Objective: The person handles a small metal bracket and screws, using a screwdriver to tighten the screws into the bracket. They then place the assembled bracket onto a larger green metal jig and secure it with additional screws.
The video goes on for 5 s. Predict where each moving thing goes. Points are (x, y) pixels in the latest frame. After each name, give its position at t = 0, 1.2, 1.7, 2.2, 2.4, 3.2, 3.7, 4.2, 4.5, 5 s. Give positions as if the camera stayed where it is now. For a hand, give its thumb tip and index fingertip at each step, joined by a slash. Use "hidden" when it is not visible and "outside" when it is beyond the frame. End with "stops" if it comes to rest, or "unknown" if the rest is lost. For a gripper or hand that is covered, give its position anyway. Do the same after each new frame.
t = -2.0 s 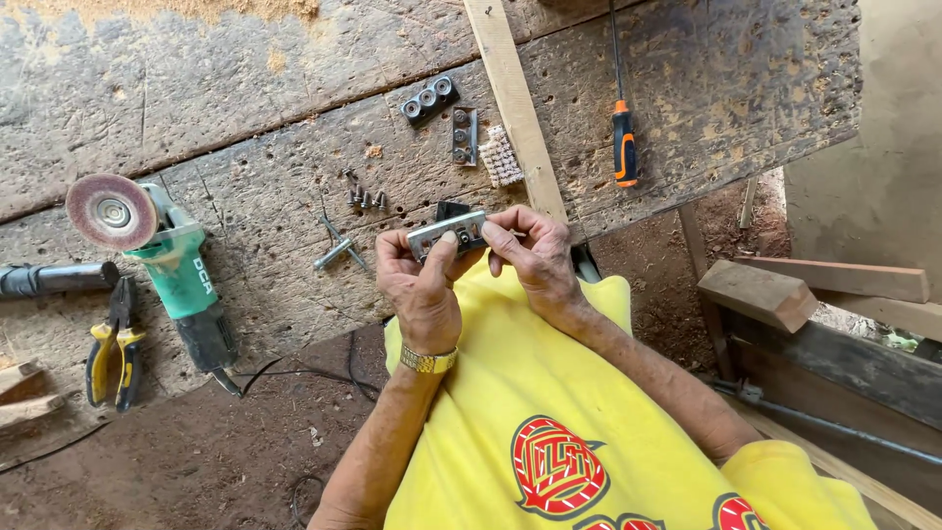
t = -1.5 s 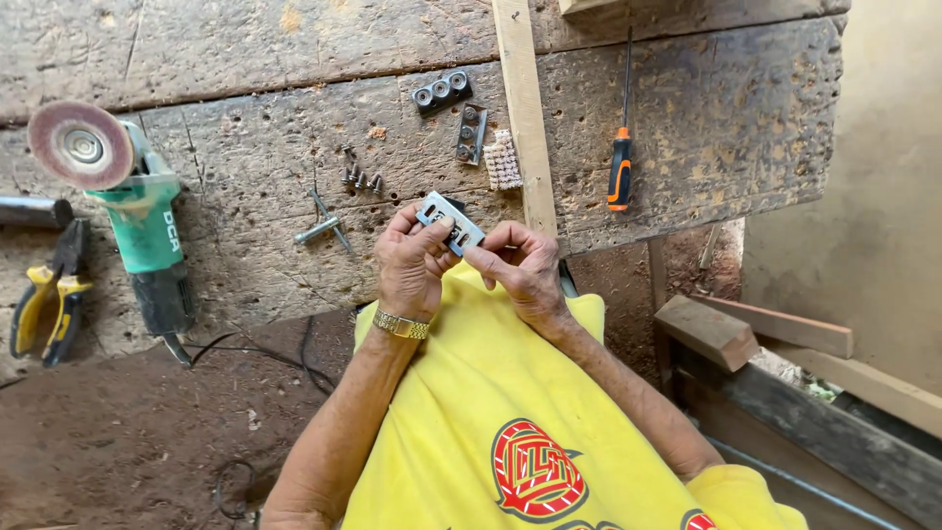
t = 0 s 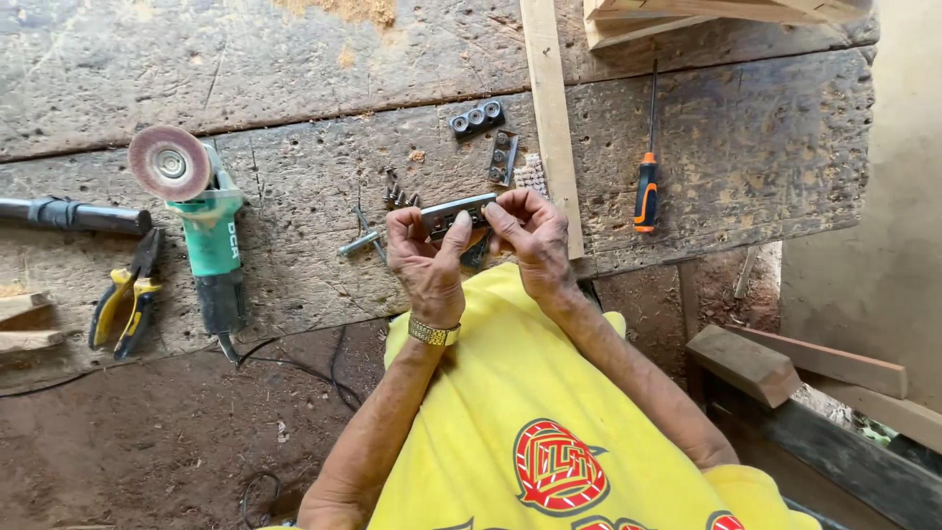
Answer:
planer blade with dark metal bracket: (458, 213) (405, 137) (401, 169) (419, 192) (421, 204) (390, 304) (293, 313) (235, 230) (238, 227) (244, 225)
gray slotted metal blade gauge: (458, 219) (427, 116) (425, 156) (439, 182) (440, 196) hidden hidden hidden hidden hidden
green angle grinder: (209, 236) (209, 236) (209, 236) (209, 236) (209, 236) (209, 236) (209, 236) (206, 265) (193, 263) (167, 269)
left hand: (455, 209)/(426, 220) (400, 136)/(354, 146) (395, 167)/(362, 180) (382, 199)/(381, 203) (388, 213)/(389, 215) (380, 321)/(376, 320) (294, 336)/(289, 341) (172, 311)/(85, 290) (147, 301)/(100, 279) (125, 295)/(59, 288)
right hand: (490, 208)/(497, 208) (460, 132)/(476, 134) (442, 164)/(457, 166) (453, 185)/(465, 187) (453, 198)/(466, 198) (402, 328)/(411, 274) (299, 342)/(303, 277) (242, 254)/(228, 199) (242, 261)/(237, 198) (242, 257)/(244, 194)

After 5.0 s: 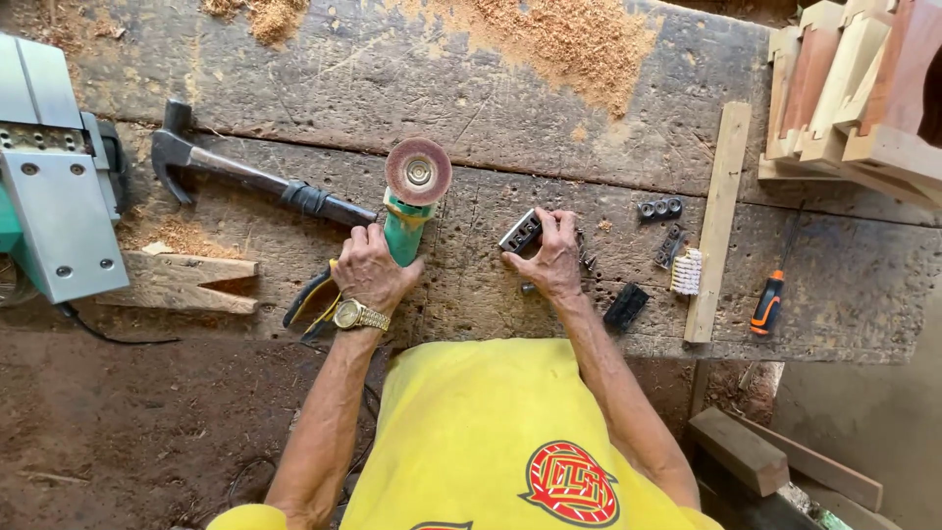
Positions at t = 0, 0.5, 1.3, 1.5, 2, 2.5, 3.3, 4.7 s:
planer blade with dark metal bracket: (521, 233) (520, 237) (506, 220) (522, 243) (550, 310) (607, 326) (842, 433) (612, 327)
gray slotted metal blade gauge: hidden hidden (498, 218) (518, 215) stops
green electric planer with metal sole: (44, 155) (23, 142) (16, 160) outside (123, 308) (477, 319) (582, 431) (539, 309)
left hand: (420, 259)/(380, 236) (46, 208)/outside outside outside (144, 411)/(103, 404) (549, 381)/(507, 368) (670, 463)/(644, 425) (603, 373)/(576, 363)
right hand: (505, 256)/(536, 209) (505, 259)/(535, 213) (495, 248)/(522, 195) (516, 269)/(545, 229) (550, 343)/(579, 303) (633, 370)/(638, 326) (895, 434)/(883, 428) (638, 368)/(677, 326)

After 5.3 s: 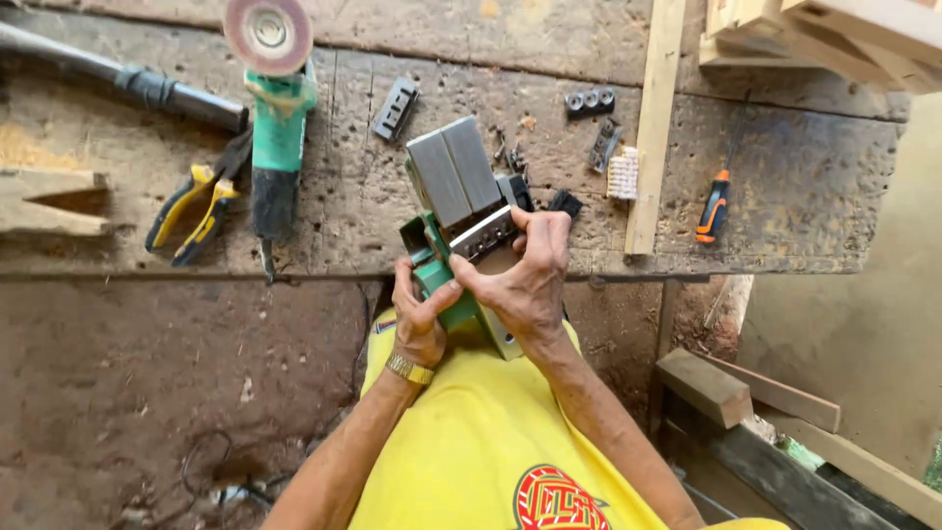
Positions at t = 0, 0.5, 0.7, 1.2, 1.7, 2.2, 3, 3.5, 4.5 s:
dark three-hole clamp plate: (605, 144) (605, 144) (605, 144) (605, 144) (605, 144) (605, 144) (605, 144) (605, 144) (593, 112)
left hand: (471, 281)/(440, 257) (466, 288)/(434, 258) (468, 291)/(436, 258) (465, 290)/(433, 253) (481, 234)/(415, 193) (488, 237)/(436, 191) (486, 240)/(447, 200) (478, 240)/(446, 206) (457, 225)/(432, 205)
right hand: (449, 257)/(509, 211) (437, 249)/(498, 211) (439, 243)/(493, 212) (508, 206)/(548, 181) (524, 213)/(510, 181) (533, 213)/(518, 182) (503, 234)/(532, 199) (495, 234)/(529, 199) (569, 130)/(602, 117)

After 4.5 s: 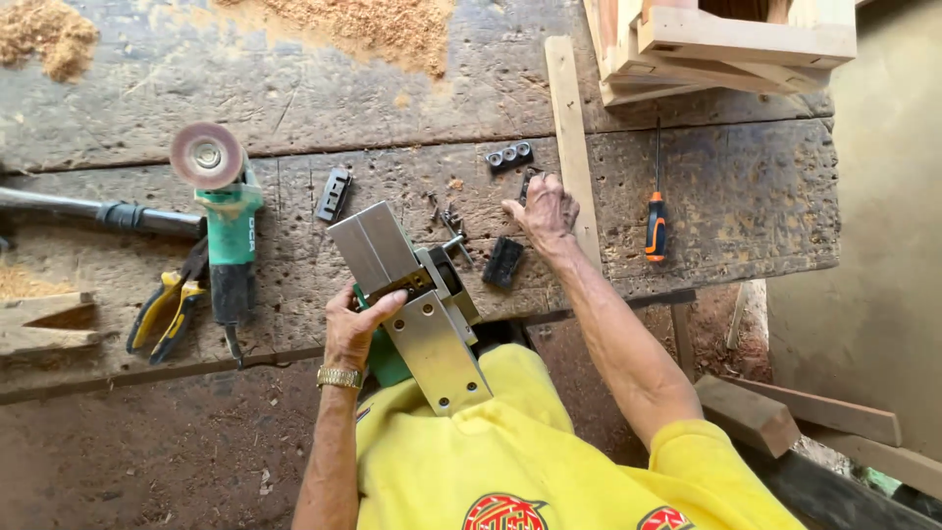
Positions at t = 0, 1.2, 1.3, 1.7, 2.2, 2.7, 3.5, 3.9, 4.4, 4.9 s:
dark three-hole clamp plate: (530, 185) (438, 351) (427, 360) (424, 333) (430, 344) (406, 313) (400, 305) (414, 296) (411, 290) (407, 290)
left hand: (405, 300)/(384, 286) (416, 302)/(395, 280) (413, 304)/(393, 280) (407, 303)/(385, 280) (415, 310)/(396, 282) (355, 305)/(401, 262) (416, 317)/(397, 281) (417, 307)/(392, 276) (410, 302)/(388, 274) (409, 301)/(386, 275)
right hand: (507, 204)/(533, 189) (462, 349)/(440, 340) (450, 349)/(427, 354) (436, 339)/(464, 295) (420, 369)/(454, 312) (383, 329)/(440, 286) (406, 315)/(428, 289) (397, 332)/(433, 279) (467, 253)/(456, 233) (466, 244)/(459, 233)

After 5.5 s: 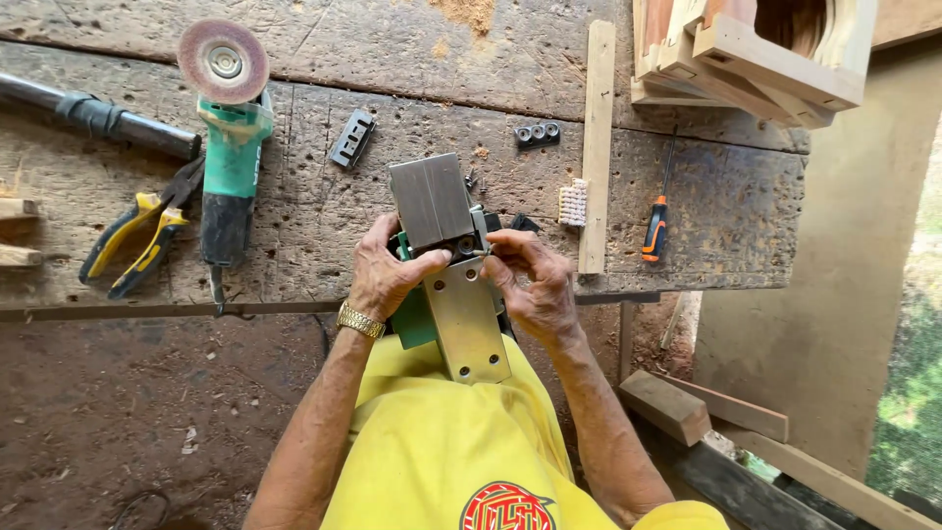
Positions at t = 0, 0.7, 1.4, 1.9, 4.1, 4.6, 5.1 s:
green electric planer with metal sole: (449, 265) (461, 263) (435, 259) (435, 263) (441, 224) stops
left hand: (449, 254)/(419, 222) (460, 250)/(430, 213) (426, 272)/(399, 222) (425, 290)/(399, 220) (438, 269)/(420, 220) stops
right hand: (488, 259)/(490, 237) (501, 256)/(475, 251) (487, 215)/(490, 215) (479, 215)/(507, 215) unknown

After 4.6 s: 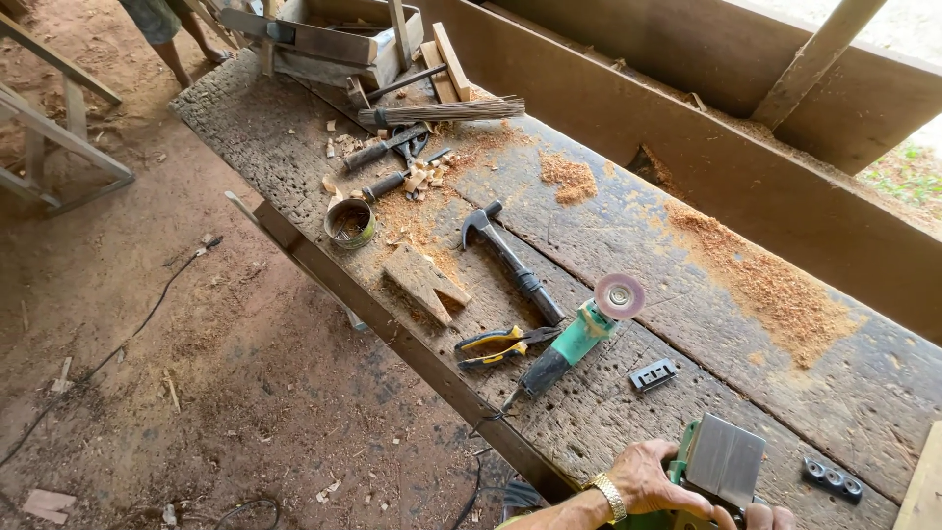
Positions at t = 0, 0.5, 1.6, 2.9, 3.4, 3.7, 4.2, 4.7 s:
green electric planer with metal sole: (715, 486) (711, 486) (707, 488) (690, 520) (687, 515) stops
small dark bolt: hidden hidden hidden (730, 518) (713, 516) (718, 516) (712, 511) (718, 508)

